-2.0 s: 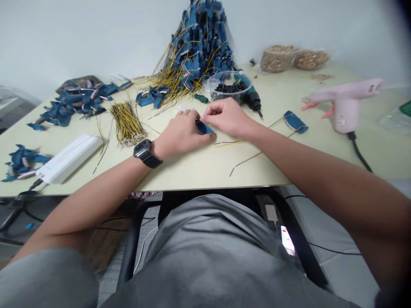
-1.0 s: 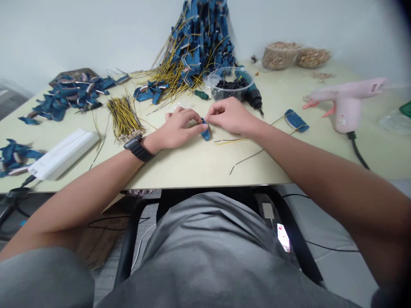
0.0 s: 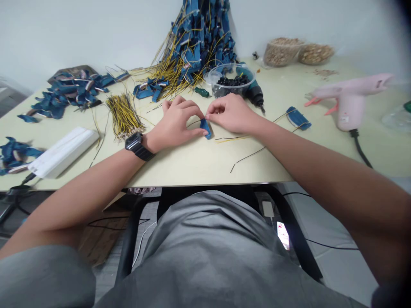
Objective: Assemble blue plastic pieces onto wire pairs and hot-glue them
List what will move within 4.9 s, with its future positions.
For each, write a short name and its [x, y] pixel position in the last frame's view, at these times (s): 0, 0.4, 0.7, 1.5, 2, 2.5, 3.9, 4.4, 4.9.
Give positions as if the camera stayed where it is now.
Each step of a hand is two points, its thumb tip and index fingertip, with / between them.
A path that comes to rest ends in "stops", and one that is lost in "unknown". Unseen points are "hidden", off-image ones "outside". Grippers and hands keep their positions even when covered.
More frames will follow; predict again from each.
left hand: [216, 134]/[203, 124] [216, 133]/[204, 124] [217, 133]/[204, 124] [217, 134]/[205, 123] [216, 134]/[203, 123] [215, 135]/[206, 120] [215, 137]/[207, 126] [216, 132]/[205, 115] [212, 148]/[206, 124]

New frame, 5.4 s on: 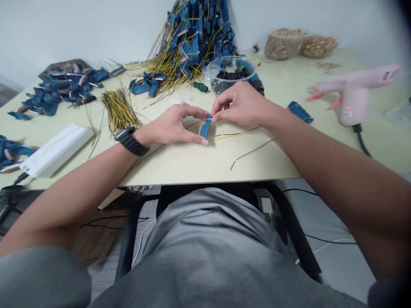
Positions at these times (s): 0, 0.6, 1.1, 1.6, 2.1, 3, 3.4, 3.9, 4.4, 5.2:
blue plastic piece with yellow and black wires: [205, 127] [205, 125] [203, 121] [200, 112] [196, 107] [190, 98] [190, 100] [187, 101] [190, 103] [194, 112]
pink hot glue gun: [354, 89] [354, 89] [354, 89] [354, 89] [354, 89] [354, 89] [354, 89] [385, 62] [275, 20] [248, 73]
left hand: [211, 148]/[208, 122] [213, 148]/[208, 121] [216, 137]/[201, 112] [195, 92]/[192, 115] [193, 91]/[198, 113] [177, 73]/[204, 106] [186, 81]/[201, 108] [178, 84]/[202, 108] [177, 83]/[205, 110] [183, 89]/[204, 114]
right hand: [212, 120]/[211, 120] [210, 120]/[213, 119] [205, 126]/[210, 128] [202, 114]/[203, 119] [188, 112]/[197, 113] [311, 90]/[331, 115] [354, 124]/[390, 122] [312, 77]/[325, 105] [243, 62]/[246, 70] [218, 103]/[227, 100]

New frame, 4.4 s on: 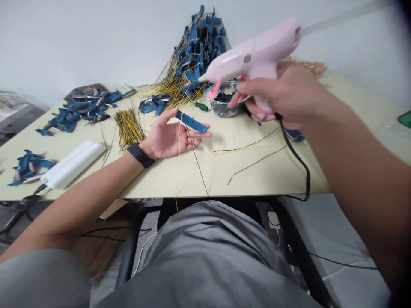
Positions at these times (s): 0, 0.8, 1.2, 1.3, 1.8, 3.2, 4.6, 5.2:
blue plastic piece with yellow and black wires: [191, 122] [195, 130] [196, 130] stops
pink hot glue gun: [260, 62] [240, 101] [240, 100] [239, 101] [241, 100] [241, 102] [244, 102] [244, 101]
left hand: [180, 107]/[205, 128] [185, 113]/[204, 131] [189, 115]/[205, 132] [189, 115]/[204, 132] [190, 113]/[207, 135] [192, 117]/[207, 137] [189, 104]/[208, 139] [193, 112]/[207, 141]
right hand: [236, 91]/[239, 98] [215, 124]/[223, 122] [208, 124]/[225, 124] [206, 124]/[225, 124] [212, 125]/[225, 123] [210, 126]/[228, 125] [220, 128]/[234, 128] [224, 126]/[234, 130]

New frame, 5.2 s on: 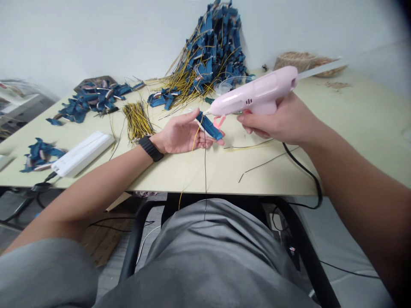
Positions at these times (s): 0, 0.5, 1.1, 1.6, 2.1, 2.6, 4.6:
pink hot glue gun: [262, 96] [263, 95] [264, 95] [264, 97] [260, 102] [261, 102] [361, 108]
right hand: [236, 122]/[249, 126] [230, 123]/[250, 123] [236, 123]/[247, 124] [241, 124]/[253, 125] [238, 130]/[250, 124] [234, 131]/[250, 129] [319, 142]/[325, 145]

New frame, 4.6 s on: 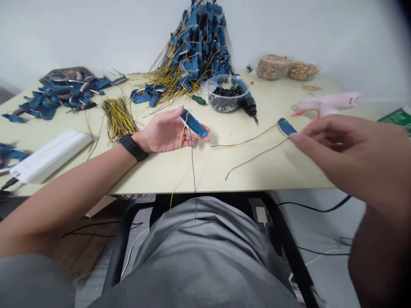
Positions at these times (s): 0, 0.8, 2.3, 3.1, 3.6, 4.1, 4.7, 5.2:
blue plastic piece with yellow and black wires: [195, 124] hidden [205, 126] [202, 131] stops
left hand: [184, 102]/[205, 131] [173, 80]/[205, 117] [215, 140]/[203, 122] [205, 146]/[204, 123] [205, 147]/[204, 124] [206, 148]/[204, 123] [159, 137]/[156, 133] [168, 60]/[149, 51]
right hand: [296, 140]/[301, 142] [191, 110]/[205, 113] [210, 129]/[210, 130] [210, 124]/[212, 122] [207, 125]/[208, 124] [211, 122]/[213, 120] [212, 120]/[217, 119] [208, 118]/[217, 116]

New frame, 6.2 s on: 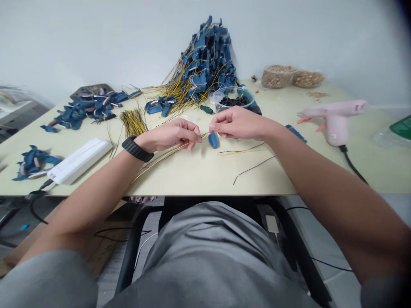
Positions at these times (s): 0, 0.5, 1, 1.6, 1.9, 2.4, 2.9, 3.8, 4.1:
left hand: [205, 148]/[195, 146] [201, 147]/[198, 147] [202, 149]/[198, 149] [203, 150]/[197, 151] [204, 151]/[197, 151] [203, 151]/[197, 152] [204, 151]/[197, 152] [203, 149]/[202, 150] [208, 145]/[203, 145]
right hand: [197, 132]/[213, 138] [197, 146]/[210, 144] [199, 149]/[212, 145] [202, 149]/[212, 145] [201, 149]/[212, 145] [202, 149]/[212, 146] [201, 151]/[212, 146] [204, 149]/[214, 146] [211, 142]/[218, 142]

